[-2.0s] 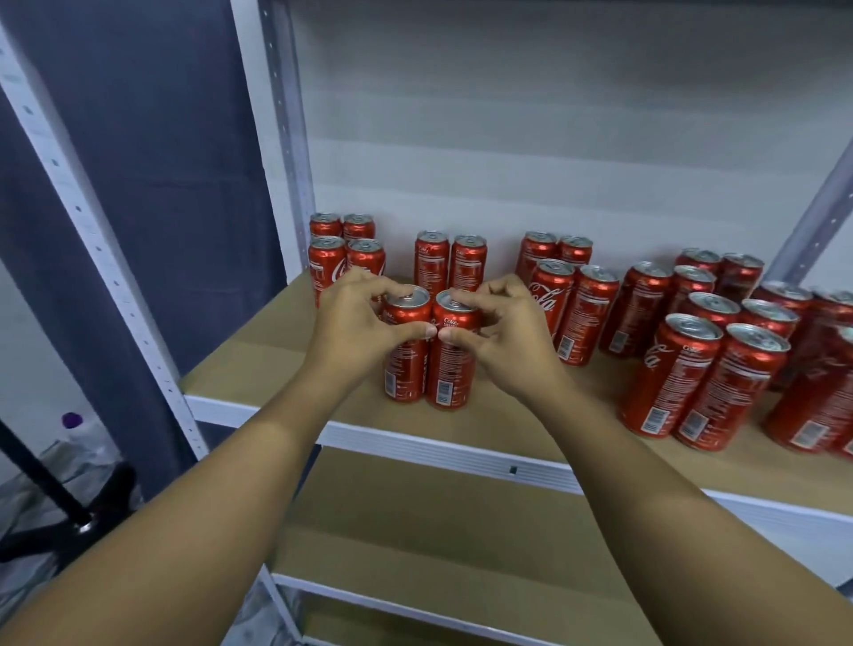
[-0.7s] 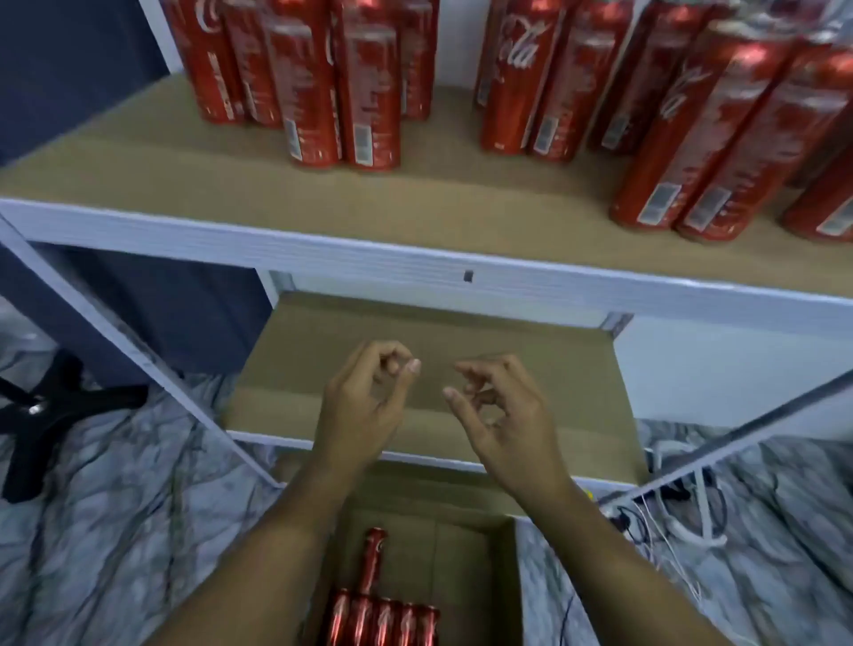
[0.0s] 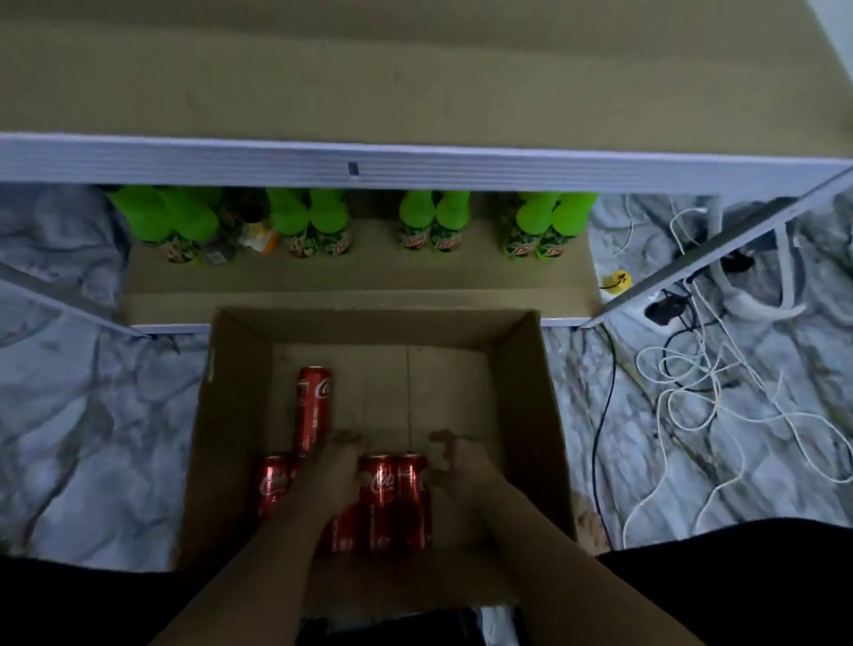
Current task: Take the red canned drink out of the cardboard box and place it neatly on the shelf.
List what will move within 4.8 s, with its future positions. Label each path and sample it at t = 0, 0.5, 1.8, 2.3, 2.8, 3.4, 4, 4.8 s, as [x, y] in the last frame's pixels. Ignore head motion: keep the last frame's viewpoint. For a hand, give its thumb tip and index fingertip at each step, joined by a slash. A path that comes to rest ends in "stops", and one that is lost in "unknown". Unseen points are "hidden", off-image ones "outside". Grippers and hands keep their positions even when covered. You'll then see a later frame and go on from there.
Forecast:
red Coca-Cola can: [345, 529] [345, 529] [345, 529] [345, 529] [345, 529] [345, 529] [345, 529] [339, 505]
left hand: [369, 476]/[376, 433] [383, 496]/[383, 452] unknown
right hand: [425, 473]/[431, 437] [405, 502]/[412, 465] unknown

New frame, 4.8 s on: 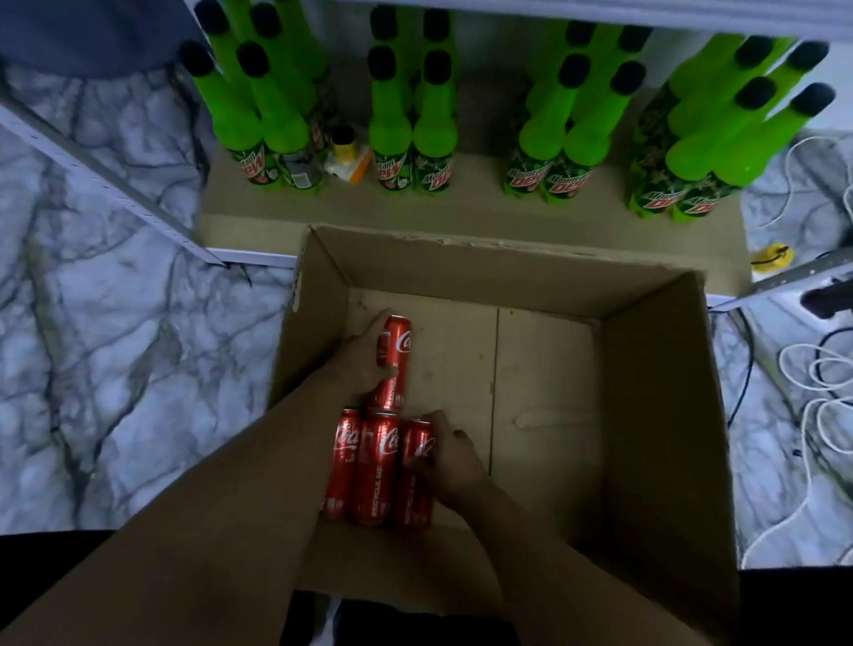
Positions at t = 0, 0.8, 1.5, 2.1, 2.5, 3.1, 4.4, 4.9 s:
red Coca-Cola can: [416, 473] [457, 403] hidden hidden hidden hidden hidden hidden
red Coca-Cola can: [344, 464] [344, 464] [344, 464] [344, 464] [344, 464] [344, 464] [344, 464] [339, 497]
left hand: [395, 377]/[384, 309] [398, 344]/[361, 216] unknown
right hand: [404, 464]/[414, 421] [452, 418]/[450, 335] unknown

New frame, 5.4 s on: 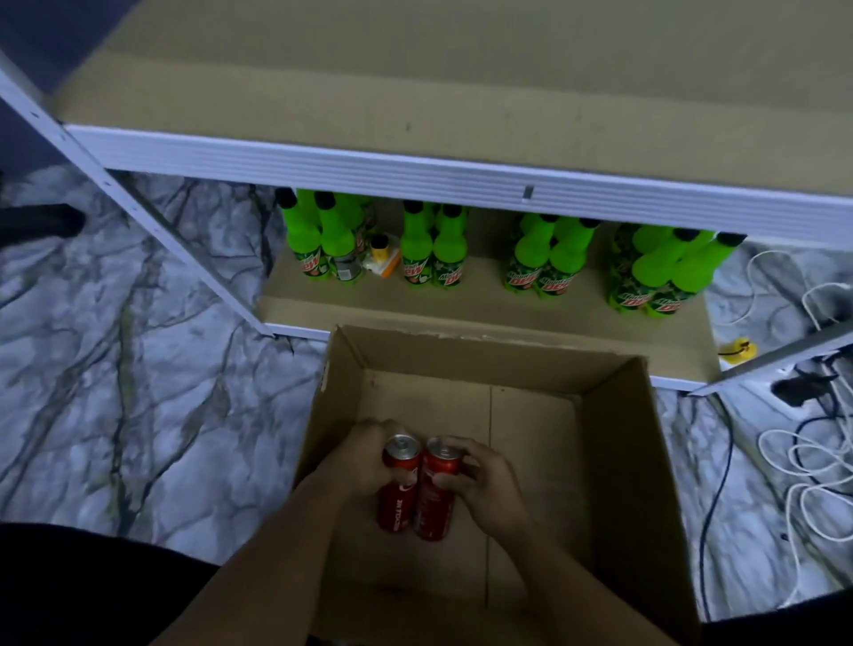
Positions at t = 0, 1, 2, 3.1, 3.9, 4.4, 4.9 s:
cardboard box marked G-27503: [486, 493] [486, 493] [486, 493] [486, 493] [486, 493] [470, 483] [471, 480]

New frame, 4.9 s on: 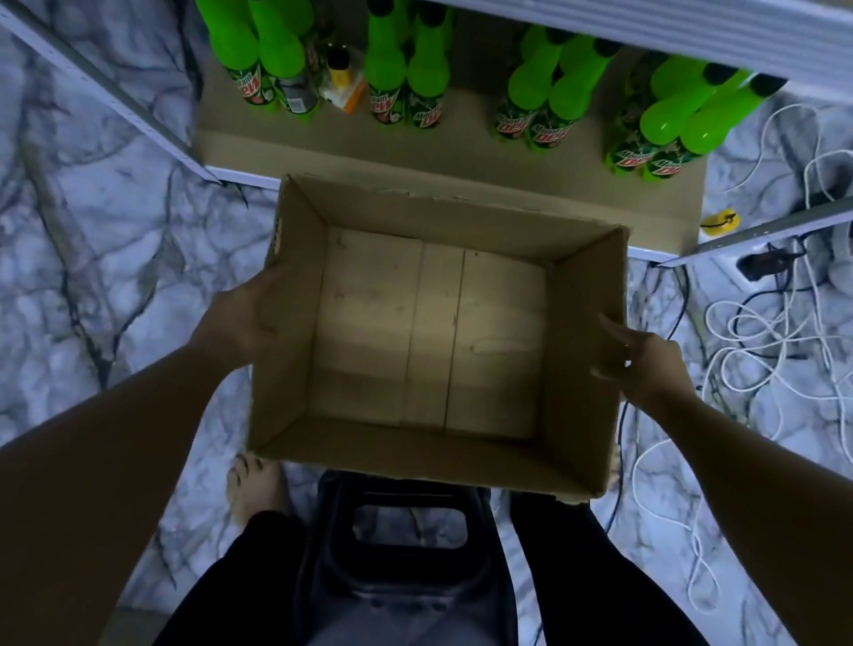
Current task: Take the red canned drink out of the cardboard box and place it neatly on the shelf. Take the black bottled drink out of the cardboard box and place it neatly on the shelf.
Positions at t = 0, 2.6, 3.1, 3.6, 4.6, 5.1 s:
cardboard box marked G-27503: [437, 340] outside outside outside stops
right hand: [596, 374]/[601, 318] outside outside outside outside outside

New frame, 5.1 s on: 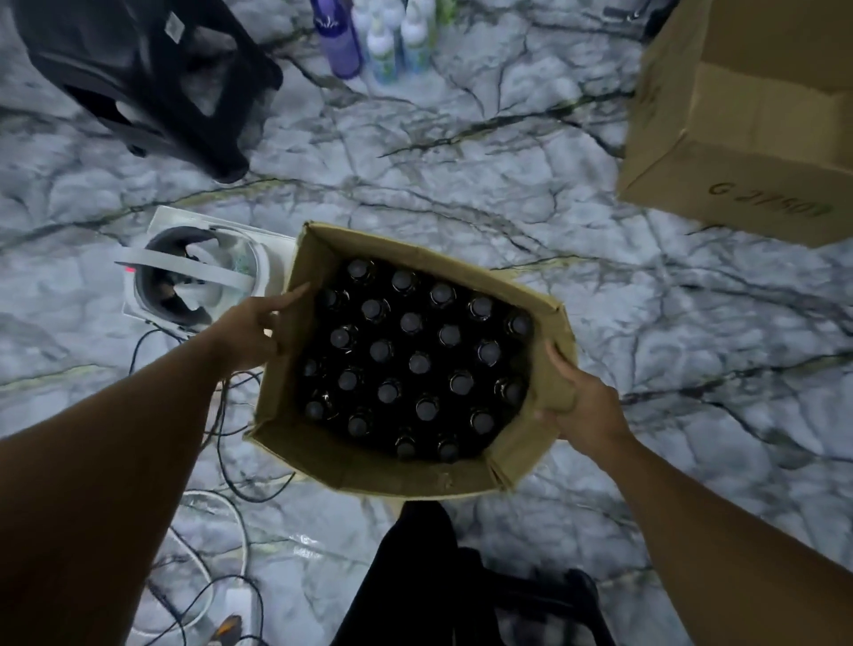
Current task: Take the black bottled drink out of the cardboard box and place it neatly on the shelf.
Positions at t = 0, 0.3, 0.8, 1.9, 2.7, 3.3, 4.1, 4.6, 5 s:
worn cardboard box of black bottles: [413, 362] [447, 380] [614, 461] outside outside stops
left hand: [265, 351]/[314, 287] [303, 361]/[354, 300] [479, 409]/[535, 354] outside outside outside outside unknown
right hand: [538, 417]/[549, 342] [570, 434]/[585, 359] [735, 536]/[775, 483] outside outside outside outside unknown

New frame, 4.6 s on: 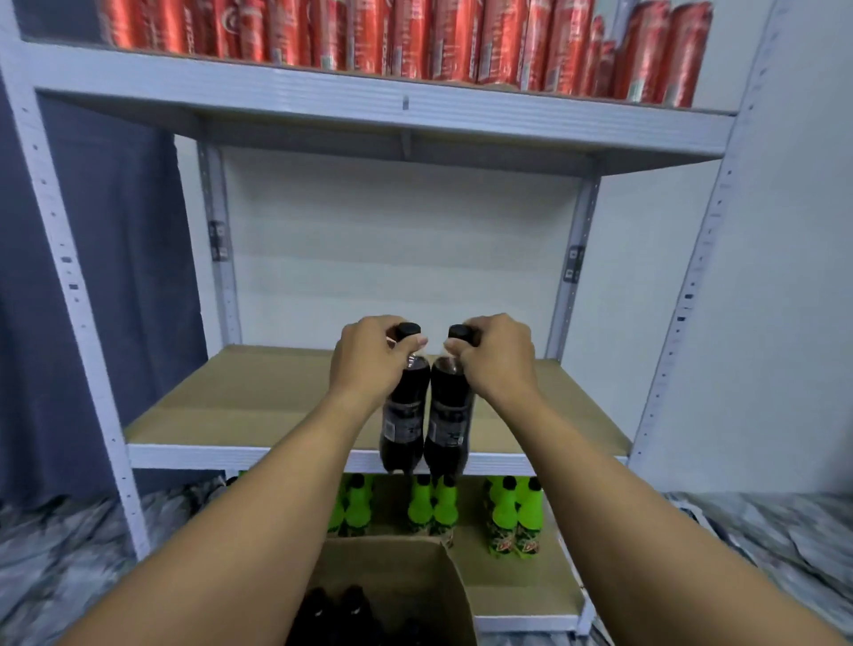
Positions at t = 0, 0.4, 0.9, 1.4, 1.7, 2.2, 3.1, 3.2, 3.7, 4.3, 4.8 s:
black soda bottle: [404, 404] [410, 364] [412, 367] [429, 366] [478, 351] [519, 330] stops
black soda bottle: [450, 405] [448, 368] [448, 374] [466, 375] [511, 355] [546, 333] stops
black soda bottle: hidden hidden hidden hidden hidden hidden hidden hidden [312, 601] [318, 600] [319, 540]
black soda bottle: hidden hidden hidden hidden hidden hidden hidden hidden [359, 592] [356, 597] [357, 544]
left hand: [423, 336]/[418, 336] [426, 306]/[421, 308] [430, 321]/[420, 310] [435, 397]/[423, 363] [481, 382]/[472, 352] [520, 353]/[509, 330] [451, 437]/[448, 426] [428, 457]/[428, 446] [314, 606]/[303, 582] [323, 597]/[317, 583] [332, 509]/[325, 500]
right hand: [450, 338]/[458, 340] [448, 310]/[456, 313] [447, 326]/[464, 310] [454, 403]/[472, 373] [502, 381]/[514, 353] [536, 354]/[545, 335] [475, 434]/[484, 417] [447, 452]/[452, 435] [349, 598]/[362, 573] [346, 610]/[353, 596] [351, 523]/[358, 515]

